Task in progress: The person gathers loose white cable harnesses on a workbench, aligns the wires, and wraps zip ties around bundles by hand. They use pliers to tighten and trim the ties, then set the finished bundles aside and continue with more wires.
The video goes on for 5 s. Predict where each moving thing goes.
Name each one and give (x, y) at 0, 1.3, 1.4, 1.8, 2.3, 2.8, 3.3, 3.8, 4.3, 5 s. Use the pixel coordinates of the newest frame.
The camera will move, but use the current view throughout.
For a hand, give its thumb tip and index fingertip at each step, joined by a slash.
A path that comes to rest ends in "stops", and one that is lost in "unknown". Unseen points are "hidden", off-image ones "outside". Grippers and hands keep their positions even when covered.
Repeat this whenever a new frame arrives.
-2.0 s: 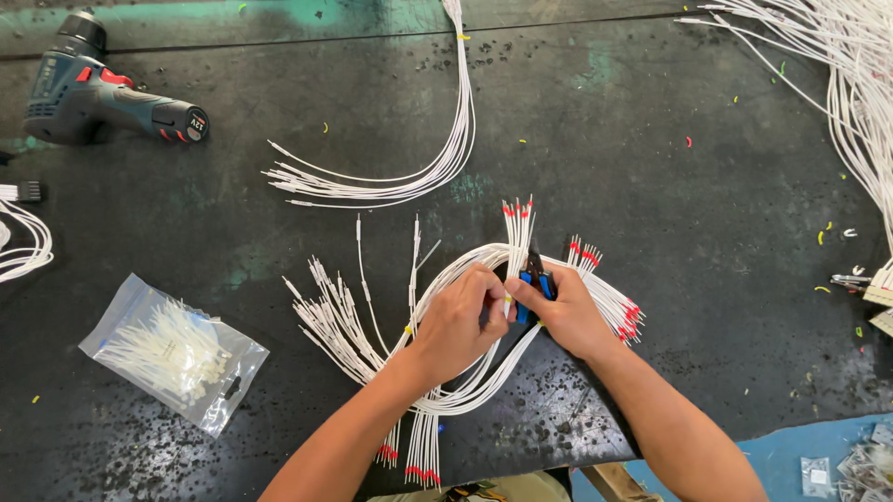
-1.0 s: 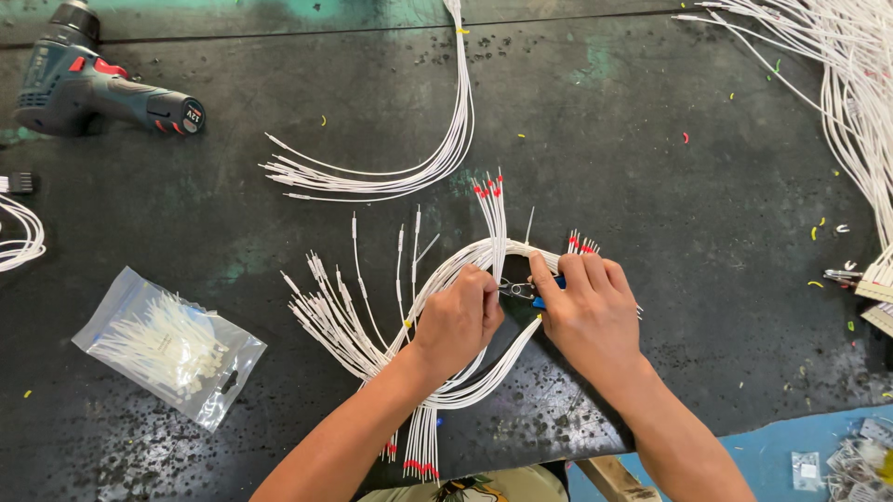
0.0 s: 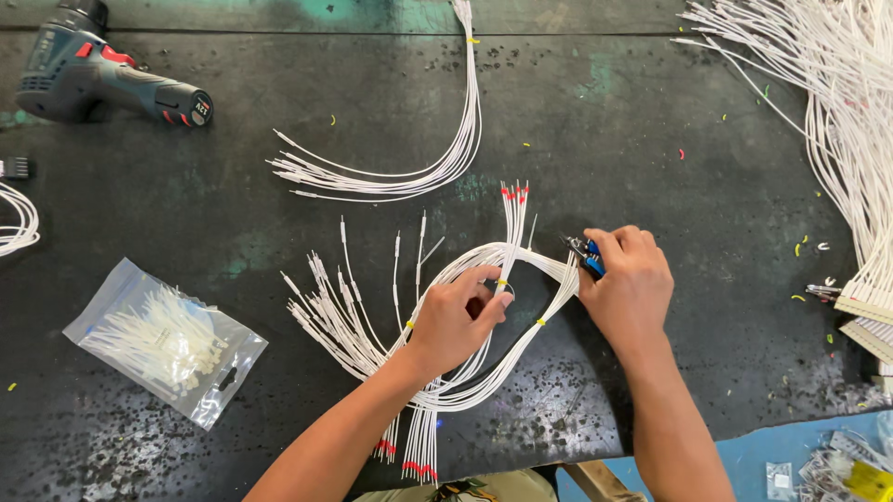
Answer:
blue-handled cutting pliers: (590, 255) (604, 249) (604, 249) (604, 249) (604, 249) (616, 247) (506, 277) (500, 279) (506, 270) (502, 272)
white wire bundle with red tips: (498, 290) (511, 302) (513, 301) (496, 289) (488, 287) (484, 272) (478, 271) stops
small yellow bundle band: (502, 282) (517, 300) (517, 297) (507, 288) (495, 279) (490, 264) (484, 265) (477, 265) (481, 263) hidden
left hand: (504, 297)/(499, 278) (507, 300)/(510, 305) (509, 308)/(508, 304) (487, 303)/(486, 296) (490, 290)/(492, 284) (480, 277)/(497, 267) (478, 279)/(496, 259) (474, 276)/(491, 266) (475, 278)/(486, 255) (477, 280)/(486, 253)
right hand: (577, 261)/(588, 237) (524, 308)/(526, 306) (531, 305)/(531, 302) (536, 296)/(540, 297) (550, 272)/(566, 250) (618, 261)/(639, 230) (528, 291)/(528, 245) (533, 284)/(522, 237) (527, 285)/(527, 231) (536, 281)/(524, 238)

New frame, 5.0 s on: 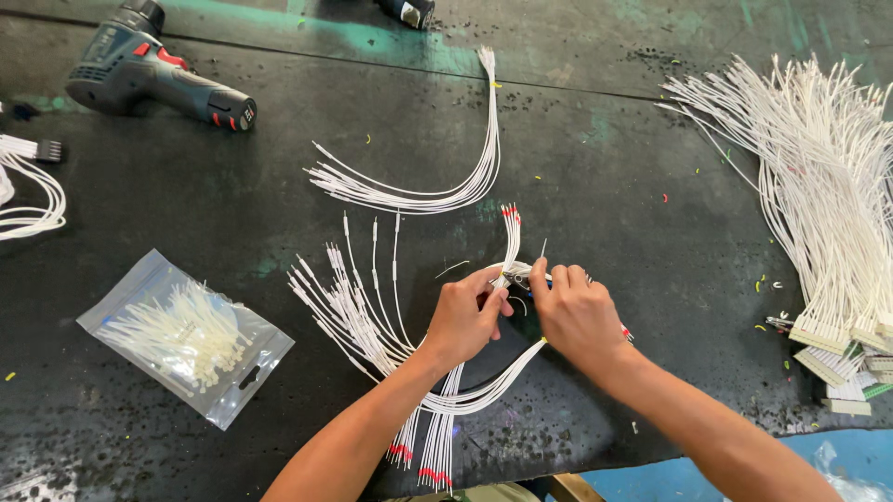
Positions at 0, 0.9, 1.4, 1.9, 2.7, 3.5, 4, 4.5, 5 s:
blue-handled cutting pliers: (532, 282) (536, 287) (544, 282) (546, 282) (609, 245) (617, 261) stops
white wire bundle with red tips: (498, 284) (499, 284) (501, 288) (502, 287) (502, 286) (504, 285) (504, 290) (514, 294) (483, 279)
right hand: (553, 295)/(544, 255) (553, 297)/(546, 262) (557, 295)/(547, 256) (557, 295)/(547, 250) (587, 260)/(614, 225) (520, 291)/(514, 301) (553, 292)/(553, 288) (643, 252)/(638, 252) (663, 236)/(677, 217)

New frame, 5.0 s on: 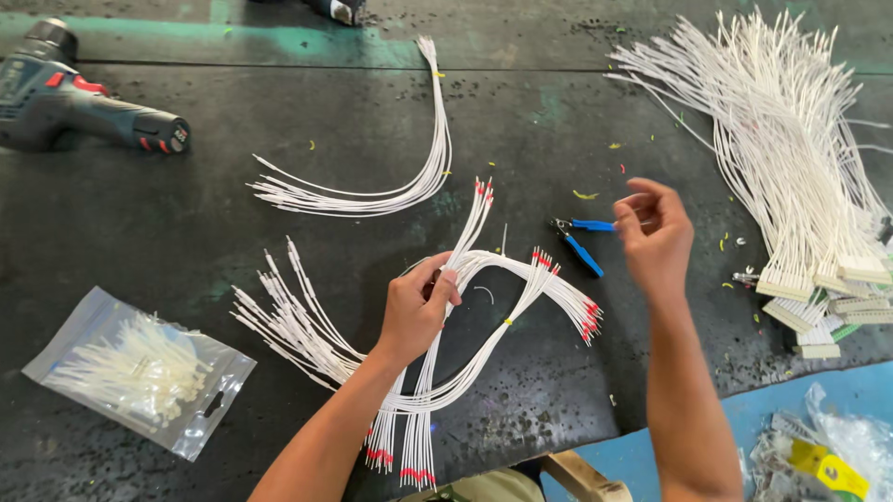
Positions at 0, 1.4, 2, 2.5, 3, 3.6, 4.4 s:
white wire bundle with red tips: (441, 275) (432, 308) (432, 308) (405, 323) (393, 324) (395, 336) (379, 353)
right hand: (614, 209)/(625, 188) (474, 348)/(468, 334) (470, 335)/(451, 306) (383, 389)/(375, 360) (390, 332)/(388, 321) (400, 357)/(391, 346) (400, 370)/(385, 353)

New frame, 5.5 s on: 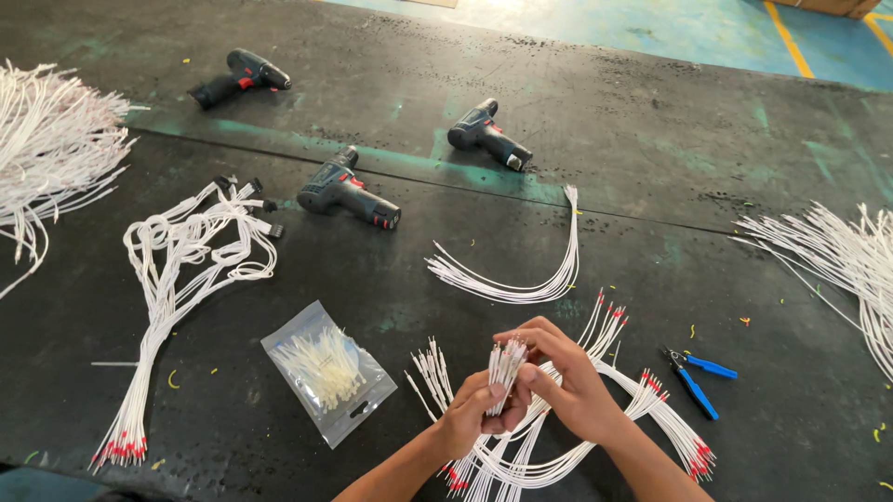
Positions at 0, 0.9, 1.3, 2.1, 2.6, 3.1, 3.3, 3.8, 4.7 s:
white wire bundle with red tips: (497, 402) (513, 386) (540, 375) (637, 410) (761, 416) (823, 307) (845, 274) (747, 278) (662, 365)
left hand: (499, 382)/(519, 402) (512, 382)/(524, 398) (538, 376)/(554, 372) (639, 432)/(636, 426) (666, 416)/(656, 422) (612, 379)/(611, 383) (576, 376)/(580, 373) (643, 384)/(636, 354) (549, 411)/(539, 408)
right hand: (517, 370)/(502, 336) (541, 317)/(526, 341) (560, 332)/(543, 352) (679, 448)/(664, 383) outside outside outside outside (727, 256)/(729, 232)

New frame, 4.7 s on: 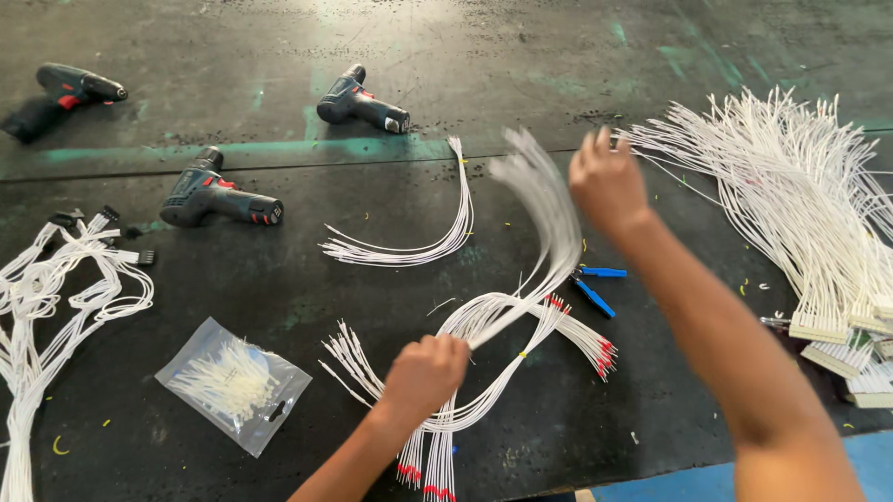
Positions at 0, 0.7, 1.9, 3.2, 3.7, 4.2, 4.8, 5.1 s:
left hand: (456, 355)/(446, 356) (452, 338)/(435, 333) (456, 327)/(453, 321) stops
right hand: (578, 168)/(573, 144) (464, 350)/(462, 333) (477, 336)/(480, 341) (475, 340)/(484, 345) stops

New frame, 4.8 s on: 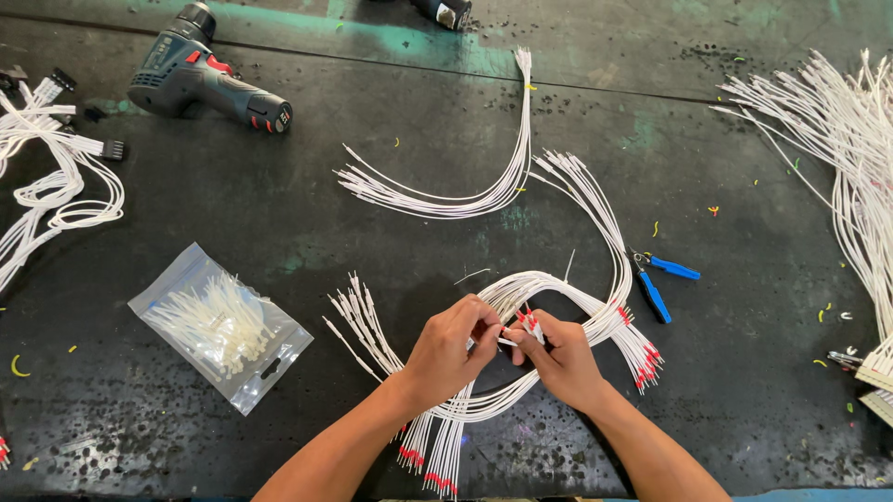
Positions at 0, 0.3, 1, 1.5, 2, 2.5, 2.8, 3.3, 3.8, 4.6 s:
right hand: (511, 334)/(516, 342) (510, 334)/(515, 345) (521, 332)/(524, 329) (517, 335)/(519, 335) (518, 335)/(514, 344) (513, 341)/(519, 328) (521, 332)/(522, 328) (523, 336)/(520, 341) (515, 338)/(521, 345) (511, 359)/(516, 351)

